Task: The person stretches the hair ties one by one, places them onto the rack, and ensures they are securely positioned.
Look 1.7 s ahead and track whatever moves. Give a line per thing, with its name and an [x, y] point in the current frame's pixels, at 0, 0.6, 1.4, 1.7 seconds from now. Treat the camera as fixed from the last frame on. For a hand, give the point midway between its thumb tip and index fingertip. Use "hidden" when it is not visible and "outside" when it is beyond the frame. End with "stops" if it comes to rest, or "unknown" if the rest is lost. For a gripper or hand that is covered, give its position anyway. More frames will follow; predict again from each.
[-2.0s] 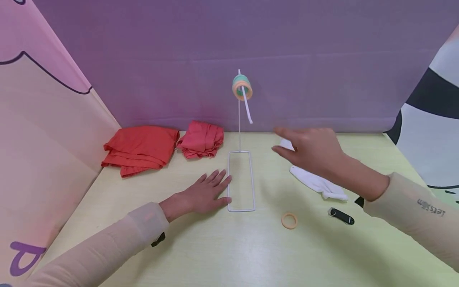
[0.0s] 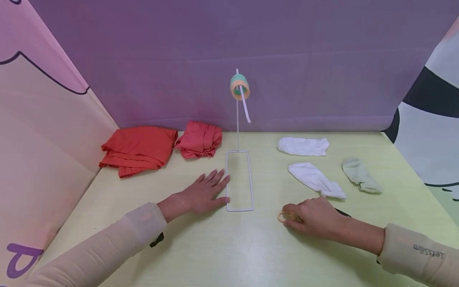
orange hair tie: [286, 216] [279, 191] [252, 124] [247, 117]
right hand: [276, 216] [268, 192] [245, 126] [240, 119]

